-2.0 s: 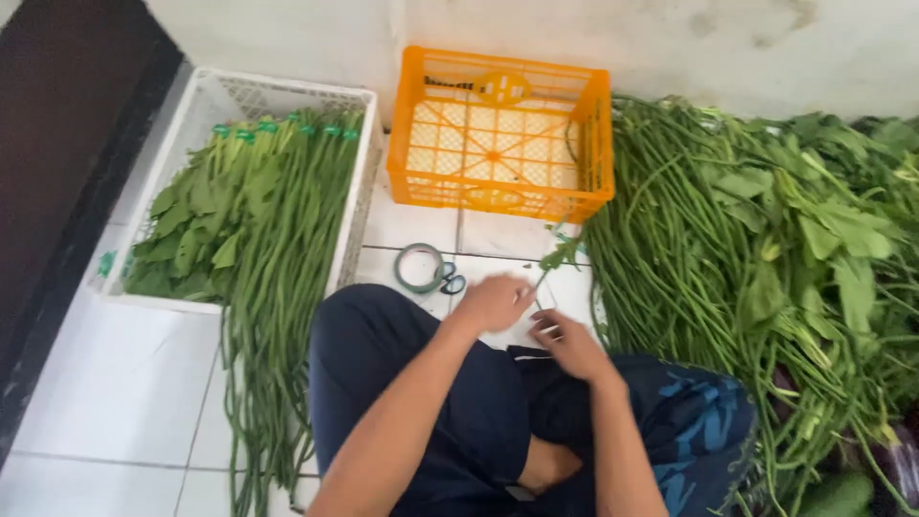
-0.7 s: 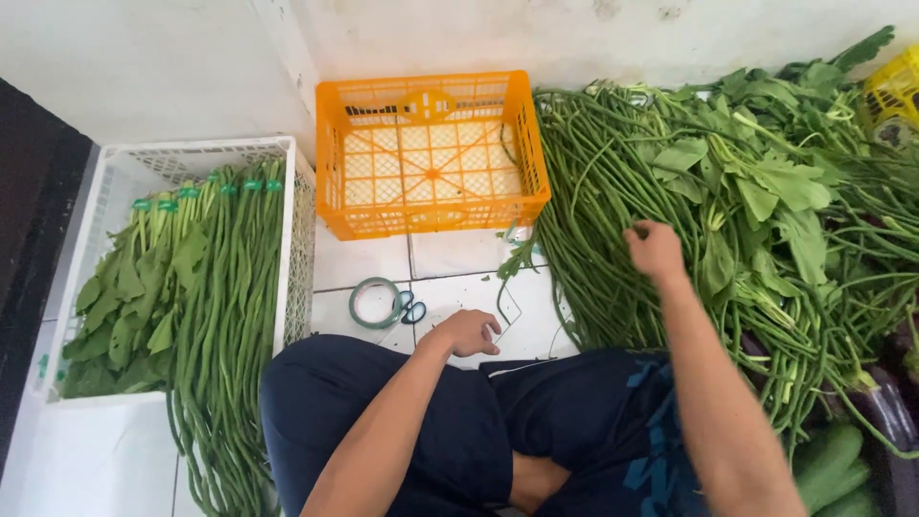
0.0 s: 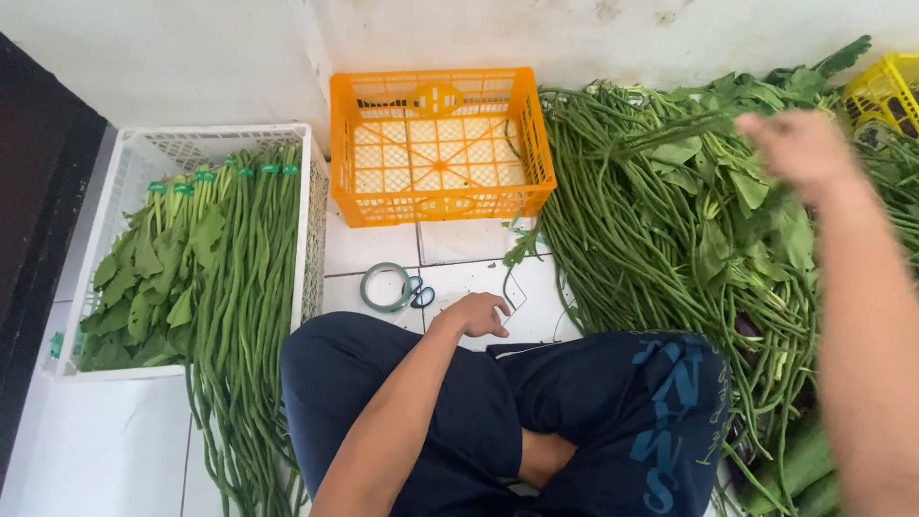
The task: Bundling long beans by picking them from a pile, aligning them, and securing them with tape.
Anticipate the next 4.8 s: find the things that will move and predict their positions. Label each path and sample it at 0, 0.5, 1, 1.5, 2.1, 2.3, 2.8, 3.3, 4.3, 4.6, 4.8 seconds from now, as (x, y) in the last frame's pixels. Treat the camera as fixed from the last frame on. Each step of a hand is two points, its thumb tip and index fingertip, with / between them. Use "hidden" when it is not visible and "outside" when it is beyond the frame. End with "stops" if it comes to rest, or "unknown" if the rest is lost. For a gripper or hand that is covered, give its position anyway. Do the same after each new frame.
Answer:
bunch of long green beans: (696, 128) (808, 153) (554, 285) (528, 318) (511, 310) (508, 314) (505, 302) (500, 290) (464, 273) (443, 278) (450, 278)
left hand: (502, 336)/(505, 317) (520, 310)/(521, 296) (520, 303)/(513, 288) (499, 308)/(486, 304) (467, 293)/(455, 283) (456, 280)/(447, 258) (450, 237)/(441, 238) (497, 249)/(499, 230) (315, 224)/(324, 222) (345, 209)/(350, 207) (369, 195)/(385, 198)
right hand: (748, 120)/(755, 140) (789, 125)/(805, 108) (575, 297)/(567, 285) (551, 325)/(567, 327) (513, 281)/(529, 275) (497, 293)/(504, 280) (509, 274)/(513, 267) (499, 263)/(502, 261) (572, 311)/(587, 308) (627, 272)/(636, 267) (542, 259)/(549, 255)

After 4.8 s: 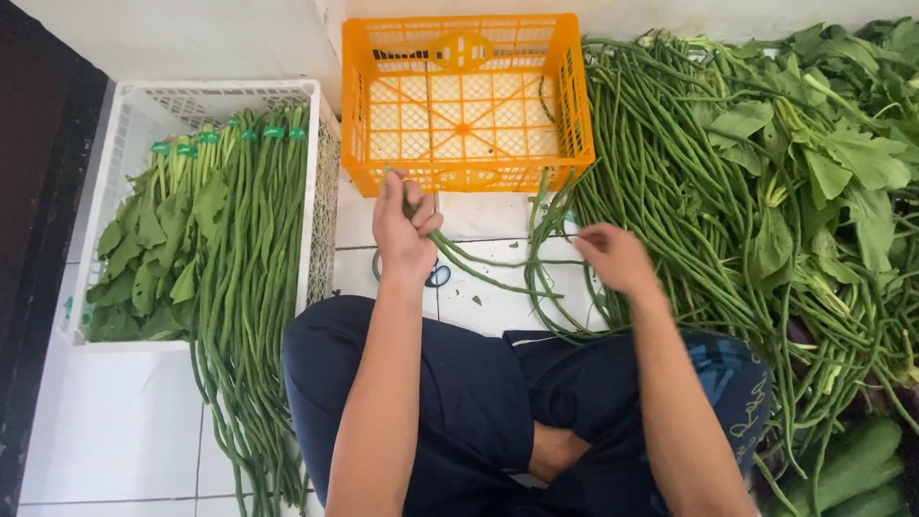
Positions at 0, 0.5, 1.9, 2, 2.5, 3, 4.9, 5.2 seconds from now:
bunch of long green beans: (471, 269) (472, 287) (470, 281) (471, 281) (489, 279) (488, 298) (484, 305) (484, 307)
left hand: (382, 172)/(401, 176) (438, 180)/(456, 185) (494, 200)/(503, 202) (505, 207)/(506, 204) (494, 209)/(503, 205) (497, 234)/(509, 222) (415, 209)/(434, 215) (456, 218)/(475, 223)
right hand: (575, 244)/(584, 239) (532, 226)/(546, 216) (509, 229)/(504, 236) (499, 239)/(495, 246) (505, 252)/(499, 247) (490, 273)/(490, 278) (917, 248)/(914, 233) (639, 264)/(652, 226)

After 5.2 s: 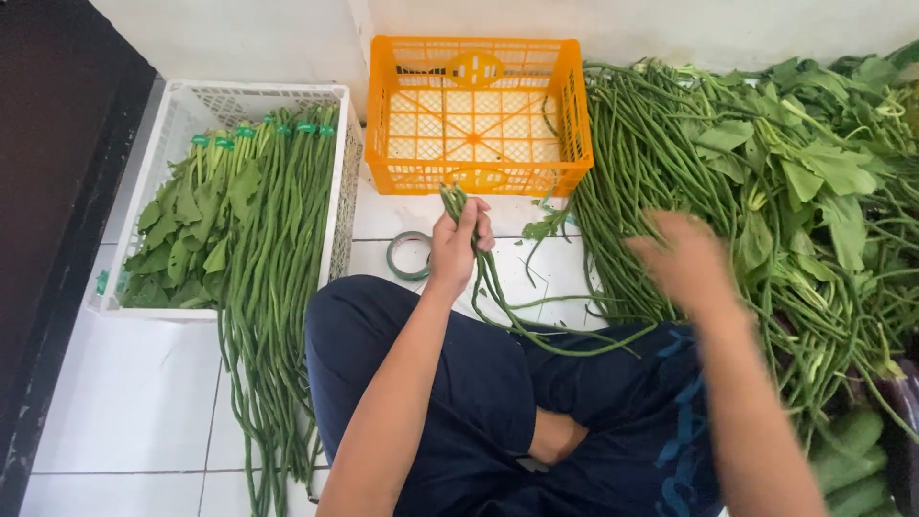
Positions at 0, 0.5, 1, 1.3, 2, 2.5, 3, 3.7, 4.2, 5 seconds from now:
bunch of long green beans: (491, 284) (470, 265) (477, 271) (478, 272) (467, 257) (438, 258) (460, 261) (423, 252) (430, 260) (476, 271)
left hand: (469, 202)/(485, 208) (413, 191)/(432, 201) (448, 198)/(469, 192) (444, 197)/(464, 205) (398, 185)/(423, 197) (320, 177)/(350, 187) (436, 182)/(449, 203) (319, 177)/(345, 185) (364, 175)/(385, 187) (492, 199)/(499, 217)
right hand: (631, 249)/(642, 217) (500, 319)/(516, 318) (528, 316)/(539, 314) (530, 310)/(537, 301) (517, 299)/(528, 301) (555, 306)/(558, 300) (634, 252)/(639, 205) (627, 280)/(653, 246) (737, 283)/(761, 298) (633, 158)/(640, 158)

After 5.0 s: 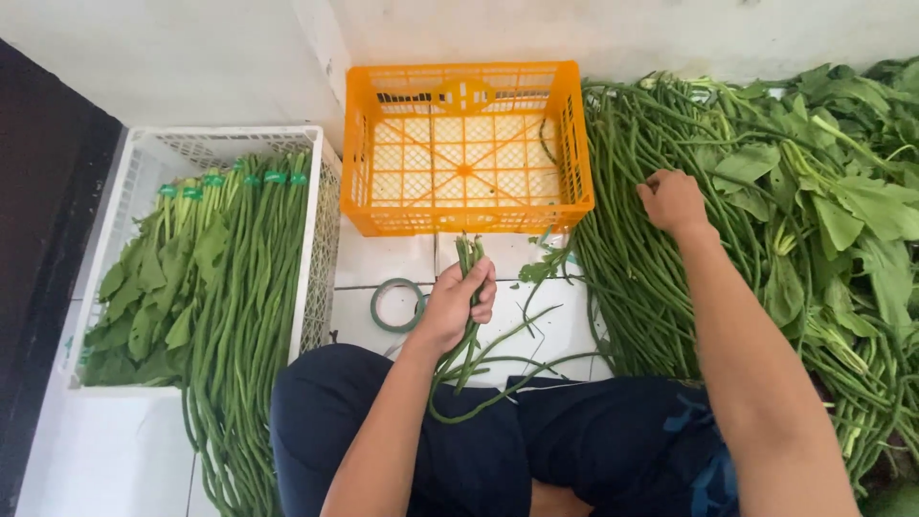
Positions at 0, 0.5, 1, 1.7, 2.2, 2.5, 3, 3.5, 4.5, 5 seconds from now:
bunch of long green beans: (467, 337) (466, 347) (464, 354) (464, 342) (473, 328) (473, 327) (476, 327) (482, 321) stops
left hand: (483, 256)/(492, 276) (481, 259)/(489, 279) (474, 262)/(483, 281) (478, 265)/(493, 262) (489, 260)/(481, 280) (490, 262)/(477, 286) (495, 268)/(486, 286) (498, 272)/(492, 283) (482, 262)/(489, 255) (487, 265)/(497, 271)
right hand: (645, 187)/(654, 185) (853, 149)/(850, 168) outside (538, 308)/(522, 316) (517, 320)/(500, 322) (515, 319)/(499, 320) (514, 320)/(498, 321) (514, 321)/(496, 320) (512, 323)/(493, 321) (501, 326)/(492, 351)

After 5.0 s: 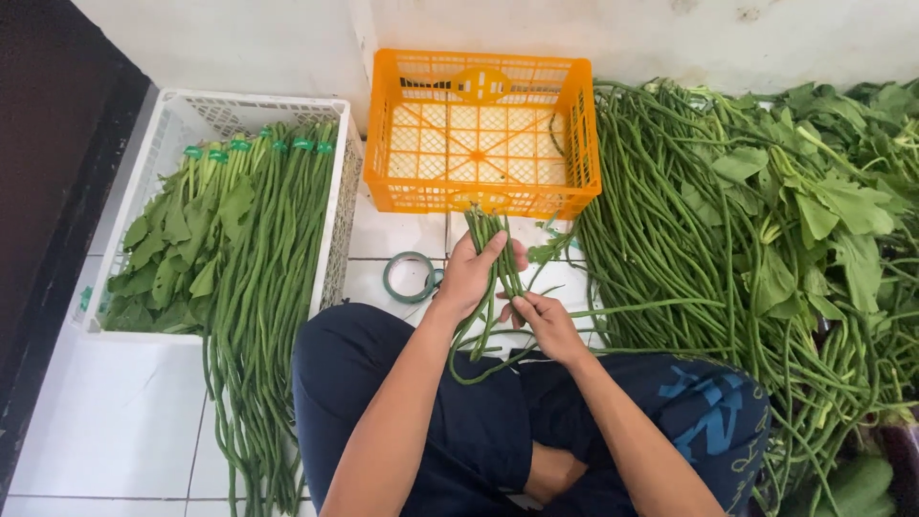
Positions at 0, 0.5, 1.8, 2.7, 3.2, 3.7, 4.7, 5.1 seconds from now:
bunch of long green beans: (497, 287) (469, 297) (510, 306) (452, 294) (442, 291) (456, 293) stops
left hand: (501, 235)/(509, 242) (443, 215)/(452, 237) (310, 224)/(323, 218) (296, 221)/(314, 219) (380, 194)/(400, 227) (432, 204)/(444, 216) (422, 199)/(439, 233) (408, 203)/(437, 217)
right hand: (510, 296)/(500, 321) (452, 360)/(453, 345) (788, 390)/(797, 387) (845, 400)/(850, 409) (660, 235)/(676, 228) (618, 255)/(613, 257) (497, 319)/(487, 299) (489, 318)/(478, 298)

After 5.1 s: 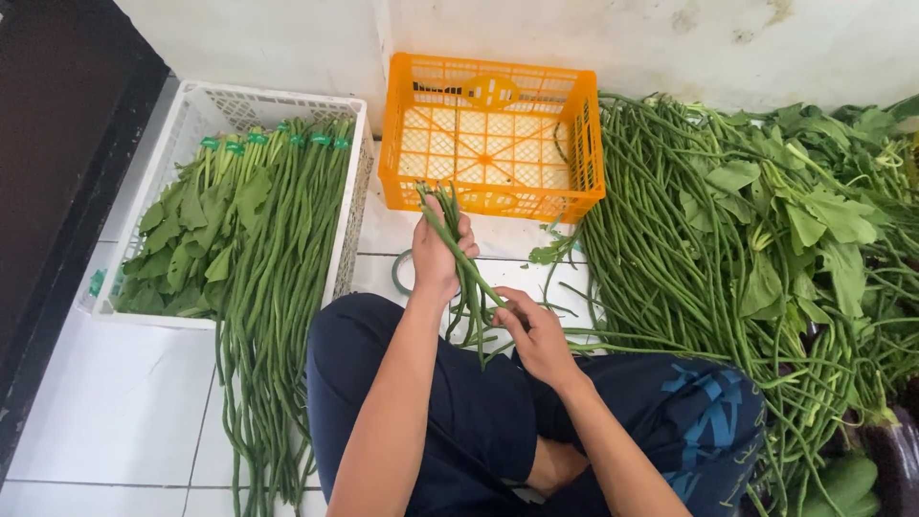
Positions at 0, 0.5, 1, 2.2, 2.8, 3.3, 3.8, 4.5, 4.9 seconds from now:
bunch of long green beans: (471, 280) (471, 278) (475, 277) (474, 280) (475, 284) (456, 303) (399, 293) (669, 274) (665, 278)
left hand: (429, 197)/(455, 212) (442, 200)/(458, 217) (464, 211)/(470, 218) (464, 211)/(468, 216) (482, 221)/(481, 232) (444, 225)/(425, 249) (174, 209)/(208, 214) (533, 150)/(532, 201) (630, 157)/(627, 206)
right hand: (502, 310)/(491, 291) (504, 309)/(497, 291) (503, 309)/(497, 293) (498, 307)/(496, 290) (493, 307)/(482, 289) (447, 369)/(443, 354) (551, 368)/(576, 366) (863, 370)/(860, 330) (658, 388)/(635, 299)

